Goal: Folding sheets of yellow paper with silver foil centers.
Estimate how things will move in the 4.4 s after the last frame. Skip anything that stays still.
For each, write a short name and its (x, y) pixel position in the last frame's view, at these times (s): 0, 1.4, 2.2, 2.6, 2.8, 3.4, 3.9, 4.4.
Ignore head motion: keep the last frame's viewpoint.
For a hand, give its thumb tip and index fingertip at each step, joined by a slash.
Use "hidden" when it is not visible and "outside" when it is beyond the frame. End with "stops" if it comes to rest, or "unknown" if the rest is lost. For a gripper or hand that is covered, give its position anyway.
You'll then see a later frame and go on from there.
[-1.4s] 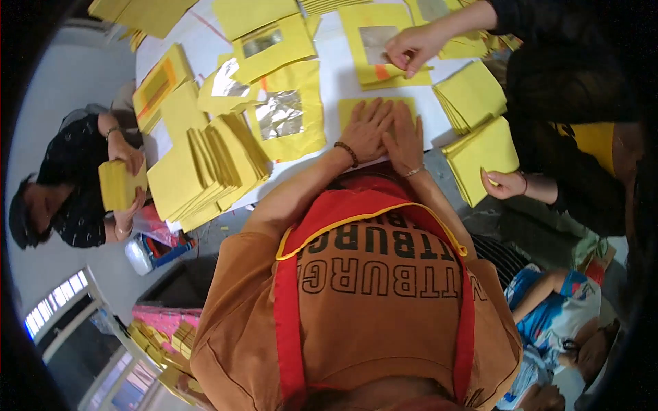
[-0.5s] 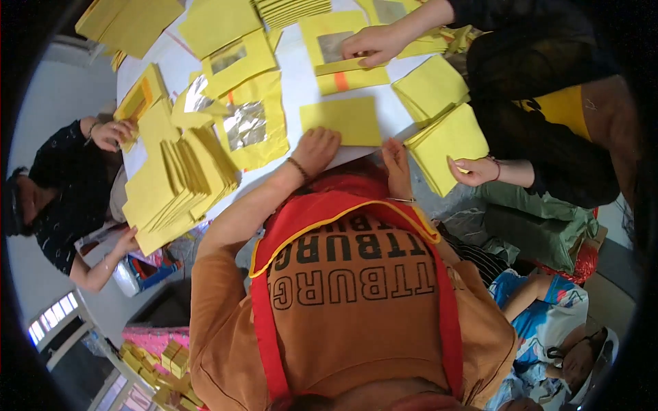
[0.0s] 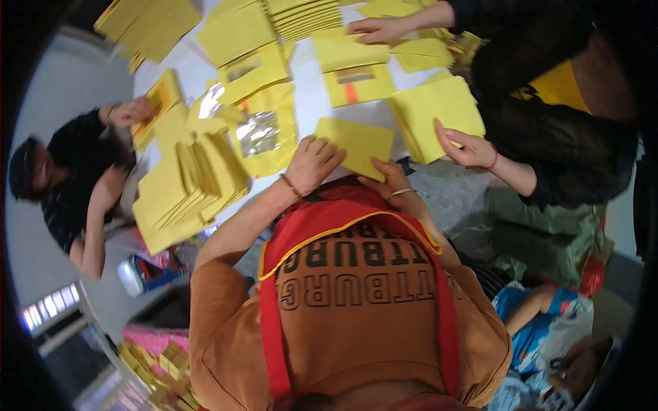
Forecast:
folded yellow paper bundle: (355, 147) (361, 143) (355, 137) (340, 140) (312, 128) (262, 62) (251, 58) (253, 39)
partly folded yellow sheet with foil center: (253, 72) (253, 72) (253, 72) (251, 67) (235, 35) hidden hidden hidden
left hand: (327, 167)/(344, 151) (335, 150)/(340, 145) (298, 116)/(302, 107) (271, 79)/(266, 69) (243, 42)/(244, 35) (252, 38)/(253, 39) (253, 34)/(244, 44) (226, 42)/(225, 45)
right hand: (375, 156)/(365, 153) (377, 128)/(368, 123) (370, 121)/(364, 115) (356, 132)/(349, 125) (326, 119)/(321, 117) (280, 50)/(277, 50) (262, 41)/(267, 43) (292, 29)/(275, 44)

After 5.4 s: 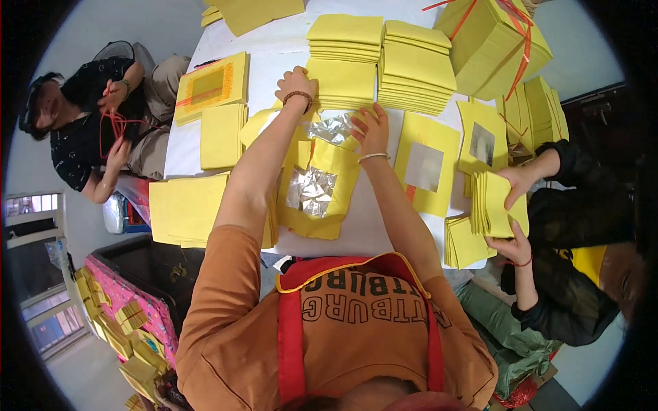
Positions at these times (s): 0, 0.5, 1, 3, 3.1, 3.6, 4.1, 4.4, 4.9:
unfolded yellow sheet with shiny foil center: (261, 124) (261, 124) (261, 124) (261, 124) (261, 124) (261, 124) (261, 124) (279, 118) (242, 90)
left hand: (312, 83)/(298, 74) (258, 63)/(261, 57) (108, 294)/(103, 287) (313, 160)/(305, 142) (313, 157)/(303, 139) (344, 181)/(345, 163) (289, 94)/(271, 83) (283, 106)/(270, 88) (213, 70)/(218, 60)
right hand: (365, 113)/(372, 106) (332, 166)/(327, 150) outside (339, 214)/(344, 196) (341, 215)/(346, 197) (371, 232)/(369, 219) (385, 232)/(382, 221) (379, 228)/(375, 218) (376, 210)/(371, 198)

